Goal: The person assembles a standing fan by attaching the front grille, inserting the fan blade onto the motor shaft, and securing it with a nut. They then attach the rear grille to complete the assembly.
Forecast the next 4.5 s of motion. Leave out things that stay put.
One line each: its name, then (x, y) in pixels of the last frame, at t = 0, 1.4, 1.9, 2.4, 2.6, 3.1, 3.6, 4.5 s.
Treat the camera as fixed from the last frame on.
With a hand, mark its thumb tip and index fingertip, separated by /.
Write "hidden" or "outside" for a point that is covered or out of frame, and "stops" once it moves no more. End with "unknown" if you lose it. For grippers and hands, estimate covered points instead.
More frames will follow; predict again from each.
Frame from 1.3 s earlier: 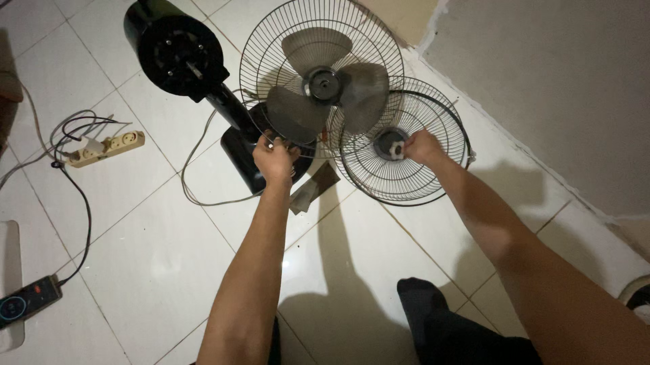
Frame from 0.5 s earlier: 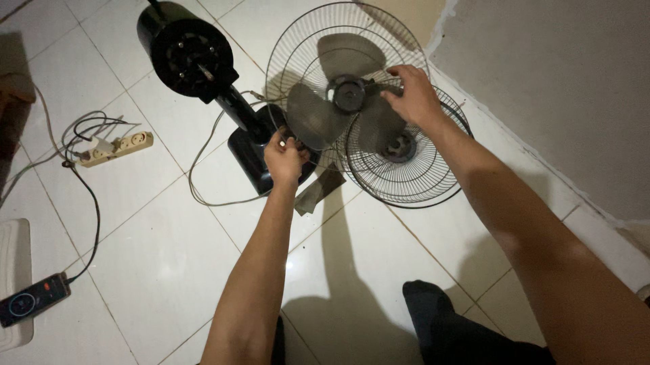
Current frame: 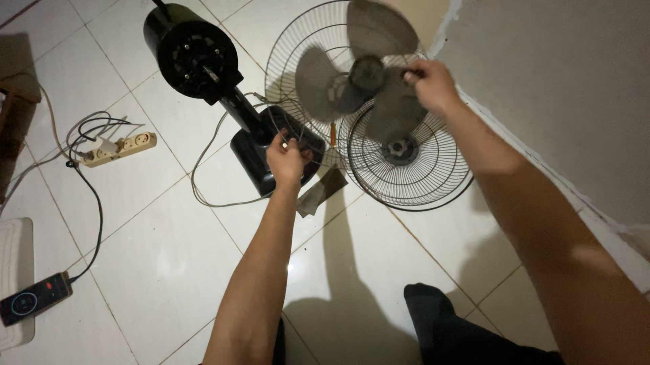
black wire rear grille: (347, 85) (328, 77) (344, 81) (359, 76) (343, 72) (336, 72) (340, 72) (376, 33)
gray three-blade fan propeller: (366, 75) (403, 145) stops
round whitish blade cap: hidden (367, 79) (385, 90) (405, 90) (451, 77) (408, 140) (397, 146) (397, 146)
left hand: (293, 140)/(289, 130) (290, 136)/(276, 124) (297, 135)/(285, 123) (306, 131)/(295, 116) (301, 130)/(286, 114) (298, 130)/(281, 116) (298, 130)/(284, 116) (298, 113)/(283, 90)
right hand: (406, 77)/(406, 73) (438, 142)/(440, 134) (396, 100)/(408, 91) (401, 100)/(408, 80) (440, 85)/(456, 68) (413, 147)/(413, 135) (436, 117)/(442, 112) (498, 40)/(465, 35)

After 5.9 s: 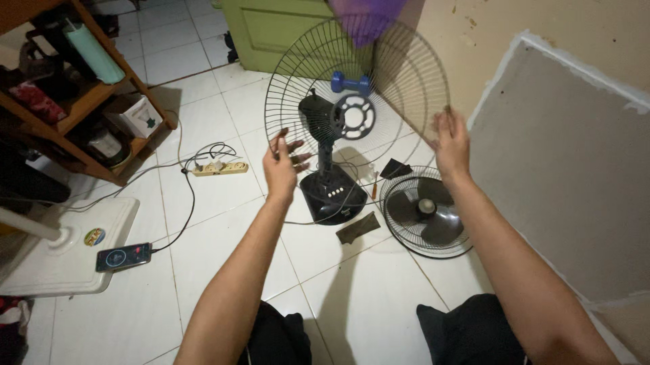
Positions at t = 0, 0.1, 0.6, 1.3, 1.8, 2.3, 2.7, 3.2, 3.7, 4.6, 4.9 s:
black wire rear grille: (354, 115) (354, 123) (361, 176) (361, 140) (356, 135) (344, 142) (336, 135) (335, 124) (330, 117) stops
left hand: (280, 139)/(287, 130) (281, 137)/(286, 129) (316, 160)/(323, 143) (288, 150)/(295, 147) (286, 154)/(295, 153) (274, 161)/(284, 165) (268, 163)/(278, 169) (273, 146)/(280, 150) (272, 137)/(279, 142) (271, 134)/(276, 137) (271, 136)/(275, 137)
right hand: (443, 113)/(446, 105) (446, 107)/(464, 94) (396, 137)/(405, 106) (438, 114)/(428, 115) (433, 120)/(424, 121) (415, 119)/(406, 121) (406, 132)/(400, 127) (399, 129)/(397, 115) (388, 118)/(385, 106) (384, 119)/(382, 108) (383, 116)/(383, 107)

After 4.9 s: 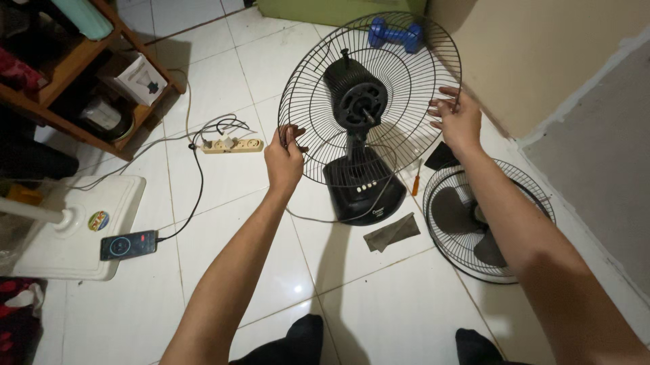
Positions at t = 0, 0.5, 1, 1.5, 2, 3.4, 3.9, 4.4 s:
left hand: (290, 131)/(295, 130) (291, 128)/(295, 126) (294, 131)/(297, 129) (298, 131)/(301, 124) (295, 130)/(299, 123) (328, 137)/(324, 121) (394, 149)/(399, 118) (461, 176)/(473, 143)
right hand: (440, 104)/(440, 92) (377, 120)/(383, 102) (356, 115)/(365, 100) (358, 115)/(365, 100) (357, 115)/(368, 95) (377, 127)/(401, 89) (436, 140)/(458, 102) (535, 180)/(554, 154)

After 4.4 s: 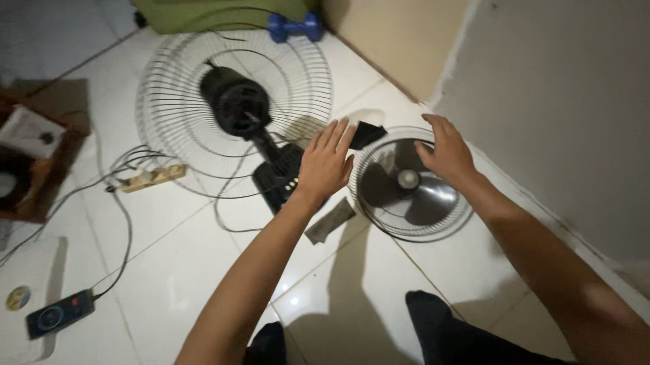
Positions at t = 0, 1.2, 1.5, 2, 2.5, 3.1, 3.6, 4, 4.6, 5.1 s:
gray three-blade fan propeller: (407, 182) (410, 184) (404, 182) (403, 186) (401, 186) (386, 162) (364, 156) (359, 169) (369, 176) (374, 175)
white notched plastic lock nut: hidden hidden hidden hidden hidden (407, 185) (404, 185) (405, 188) (426, 164) (395, 127)
round whitish blade cap: (408, 179) (410, 182) (404, 182) (403, 186) (400, 185) (384, 161) (363, 155) (359, 168) (369, 174) (376, 173)
left hand: (351, 158)/(350, 126) (381, 197)/(376, 177) (377, 183)/(362, 168) (396, 184)/(382, 187) (394, 191)/(381, 189) (378, 165)/(371, 167) (357, 161)/(349, 165) (354, 173)/(342, 180) (363, 179)/(351, 181) (365, 178)/(353, 174)
right hand: (417, 145)/(426, 118) (413, 190)/(415, 173) (399, 191)/(413, 173) (414, 196)/(410, 176) (420, 194)/(414, 172) (441, 156)/(443, 151) (412, 192)/(408, 181) (407, 199)/(409, 183) (423, 163)/(430, 161) (398, 127)/(398, 123)

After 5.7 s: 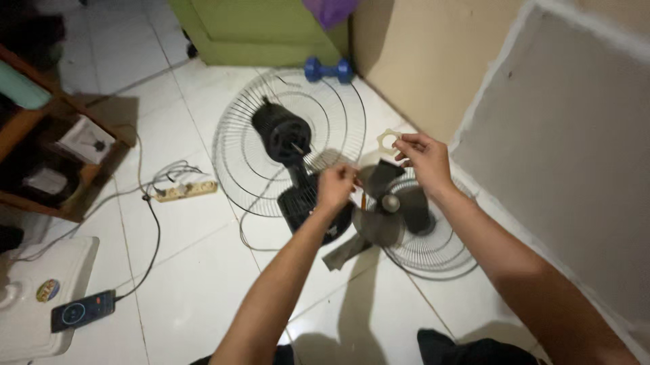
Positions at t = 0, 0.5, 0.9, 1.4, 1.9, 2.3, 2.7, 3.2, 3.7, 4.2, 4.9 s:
black wire rear grille: (290, 140) (290, 140) (290, 140) (290, 140) (290, 140) (290, 140) (290, 140) (305, 145) (304, 140) (309, 140) (310, 142)
white notched plastic lock nut: (389, 142) (313, 149) (308, 165) (312, 170) (313, 169) (308, 181) (304, 169) (304, 157) (300, 154) stops
left hand: (356, 166)/(360, 171) (292, 160)/(293, 151) (294, 173)/(293, 165) (296, 178)/(297, 162) (302, 180)/(304, 170) (300, 184)/(300, 173) (280, 178)/(265, 154) (247, 169)/(207, 148) (273, 137)/(245, 103) (234, 138)/(233, 98) (241, 142)/(245, 111)
right hand: (399, 143)/(398, 139) (330, 151)/(329, 148) (324, 164)/(321, 158) (330, 165)/(325, 155) (325, 173)/(327, 158) (311, 200)/(306, 166) (310, 182)/(309, 155) (308, 171)/(307, 147) (301, 166)/(302, 142) stops

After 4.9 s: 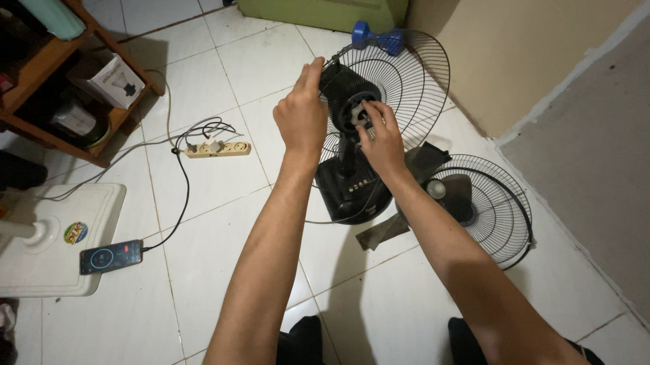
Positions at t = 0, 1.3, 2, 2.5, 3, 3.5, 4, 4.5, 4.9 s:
right hand: (358, 128)/(365, 102) (356, 128)/(360, 102) (352, 127)/(364, 102) (344, 126)/(371, 104) (354, 129)/(363, 99) (353, 131)/(367, 98) (352, 129)/(365, 102) (351, 128)/(365, 100) (349, 123)/(359, 101)

